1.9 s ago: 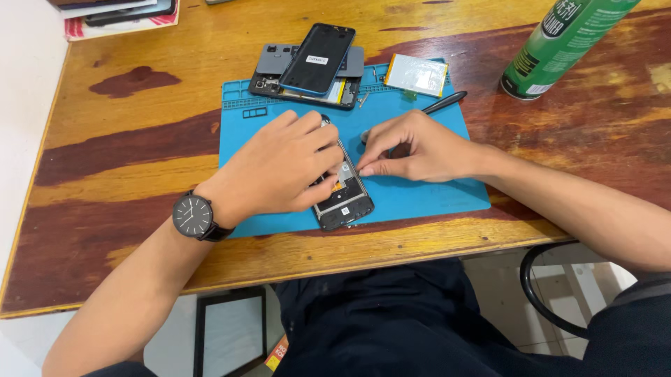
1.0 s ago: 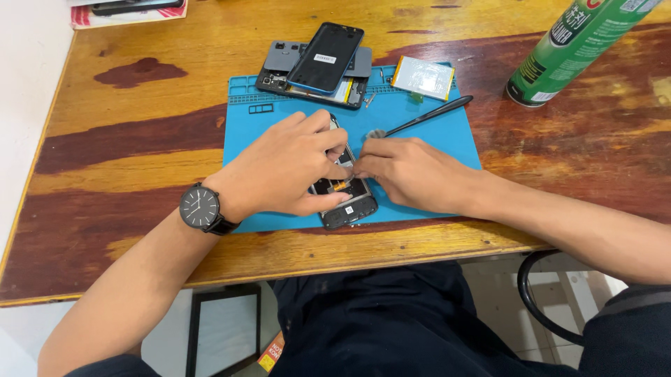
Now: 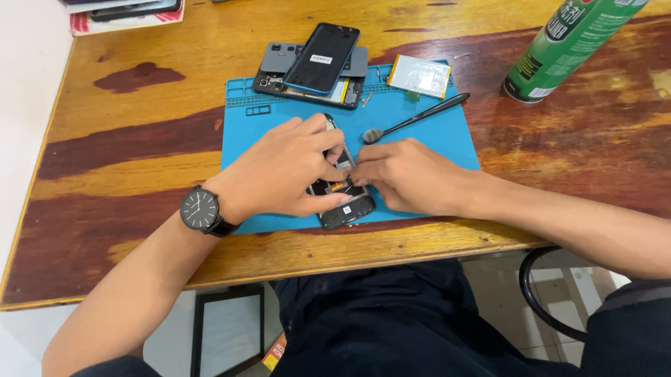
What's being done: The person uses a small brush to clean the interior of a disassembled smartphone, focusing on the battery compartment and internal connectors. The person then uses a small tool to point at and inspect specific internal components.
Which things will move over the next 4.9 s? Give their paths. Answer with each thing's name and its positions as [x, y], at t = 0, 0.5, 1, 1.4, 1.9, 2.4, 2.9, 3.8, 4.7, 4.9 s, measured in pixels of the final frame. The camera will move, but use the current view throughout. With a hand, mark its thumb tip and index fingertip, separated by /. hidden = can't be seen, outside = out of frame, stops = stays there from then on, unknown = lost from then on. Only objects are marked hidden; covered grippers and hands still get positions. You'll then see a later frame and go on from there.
small thin metal tool: [348, 186] hidden hidden hidden hidden [359, 154] stops
left hand: [343, 204]/[333, 181] [342, 206]/[333, 182] [341, 205]/[334, 181] [341, 207]/[332, 183] [341, 207]/[334, 182] [342, 206]/[343, 179] [347, 205]/[348, 184] [352, 226]/[348, 185] stops
right hand: [370, 182]/[352, 182] [376, 186]/[352, 175] [380, 186]/[351, 176] [377, 183]/[351, 170] [375, 189]/[348, 178] [369, 158]/[364, 155] stops

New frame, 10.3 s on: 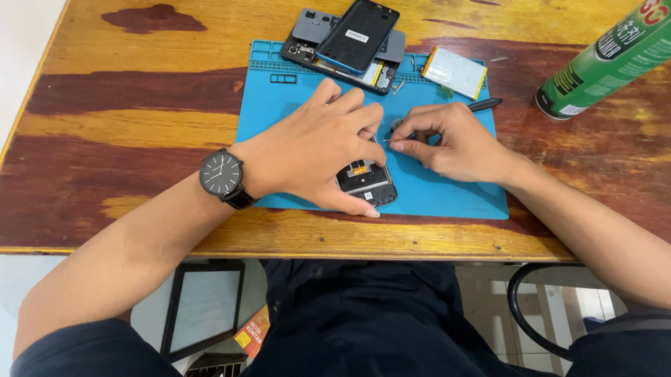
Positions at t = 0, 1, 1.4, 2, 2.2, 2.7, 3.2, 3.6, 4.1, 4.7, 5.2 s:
left hand: [369, 225]/[371, 168] [365, 226]/[372, 168] [366, 225]/[371, 168] [353, 226]/[365, 174] [360, 234]/[370, 175] [367, 224]/[372, 175] [370, 222]/[367, 176] [369, 220]/[369, 179] [372, 223]/[374, 181] [371, 222]/[370, 175] [374, 222]/[369, 181]

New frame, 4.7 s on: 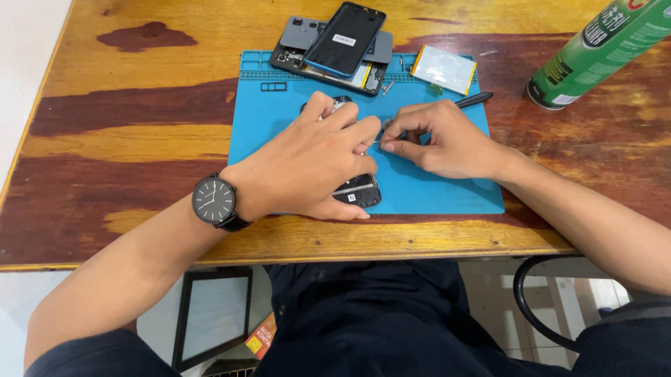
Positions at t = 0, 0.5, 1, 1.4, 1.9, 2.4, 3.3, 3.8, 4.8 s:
opened smartphone chassis with orange flex cable: [341, 154] [341, 153] [341, 155] [341, 155] [339, 154] [337, 156] [336, 154] [341, 163] [358, 182]
small thin metal tool: [376, 141] hidden hidden hidden [377, 143] [357, 170] [358, 170] [380, 156] [388, 153]
left hand: [364, 223]/[361, 176] [367, 223]/[361, 183] [366, 223]/[348, 186] [363, 223]/[354, 183] [363, 217]/[351, 175] [343, 189]/[347, 149] [333, 211]/[346, 158] [317, 219]/[363, 128] [368, 224]/[321, 144]
right hand: [388, 150]/[382, 145] [388, 149]/[381, 143] [392, 150]/[384, 145] [388, 152]/[382, 146] [387, 150]/[380, 145] [373, 173]/[366, 167] [389, 175]/[366, 165] [388, 155]/[375, 154] [398, 157]/[390, 150]

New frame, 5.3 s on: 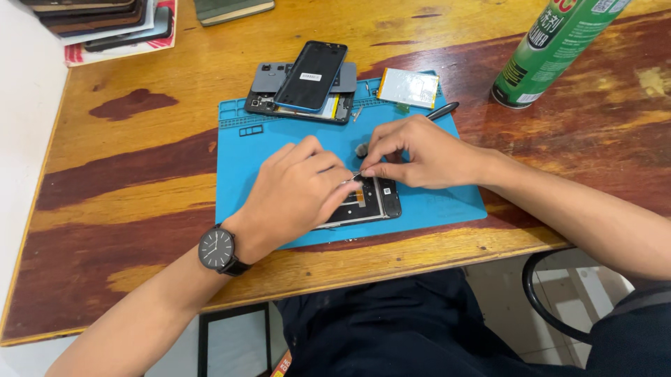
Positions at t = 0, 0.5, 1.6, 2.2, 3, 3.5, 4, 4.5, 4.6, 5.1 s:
left hand: [356, 189]/[347, 182] [352, 183]/[345, 181] [366, 226]/[355, 168] [364, 232]/[356, 181] [360, 231]/[354, 184] [360, 232]/[336, 184] [361, 231]/[330, 172] [359, 231]/[327, 172] [361, 234]/[329, 172] [348, 234]/[318, 172]
right hand: [369, 176]/[362, 171] [377, 179]/[368, 172] [380, 175]/[377, 167] [387, 180]/[375, 171] [382, 182]/[377, 173] [377, 175]/[368, 165] [363, 175]/[357, 168] [361, 174]/[355, 167] [363, 177]/[356, 169] [366, 178]/[358, 173]

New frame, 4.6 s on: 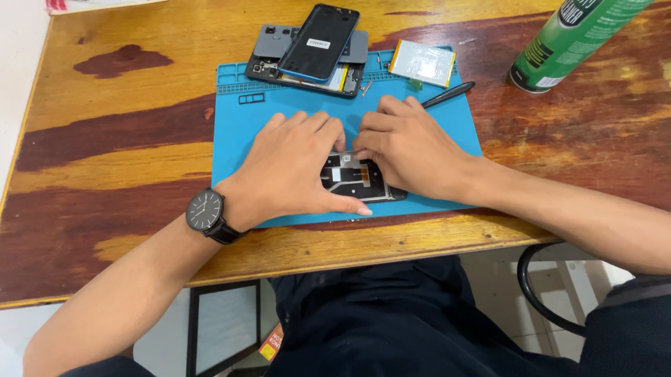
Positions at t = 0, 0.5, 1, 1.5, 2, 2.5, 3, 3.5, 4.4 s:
left hand: [364, 217]/[333, 150] [351, 216]/[322, 150] [326, 207]/[320, 163] [315, 184]/[304, 170] [318, 182]/[293, 171] [321, 175]/[288, 165] [316, 173]/[283, 158] stops
right hand: [368, 158]/[361, 150] [371, 160]/[363, 154] [349, 156]/[339, 149] [368, 166]/[342, 153] [367, 162]/[340, 150] [367, 164]/[342, 152] [364, 164]/[339, 153] [360, 165]/[338, 151] [362, 158]/[331, 149]

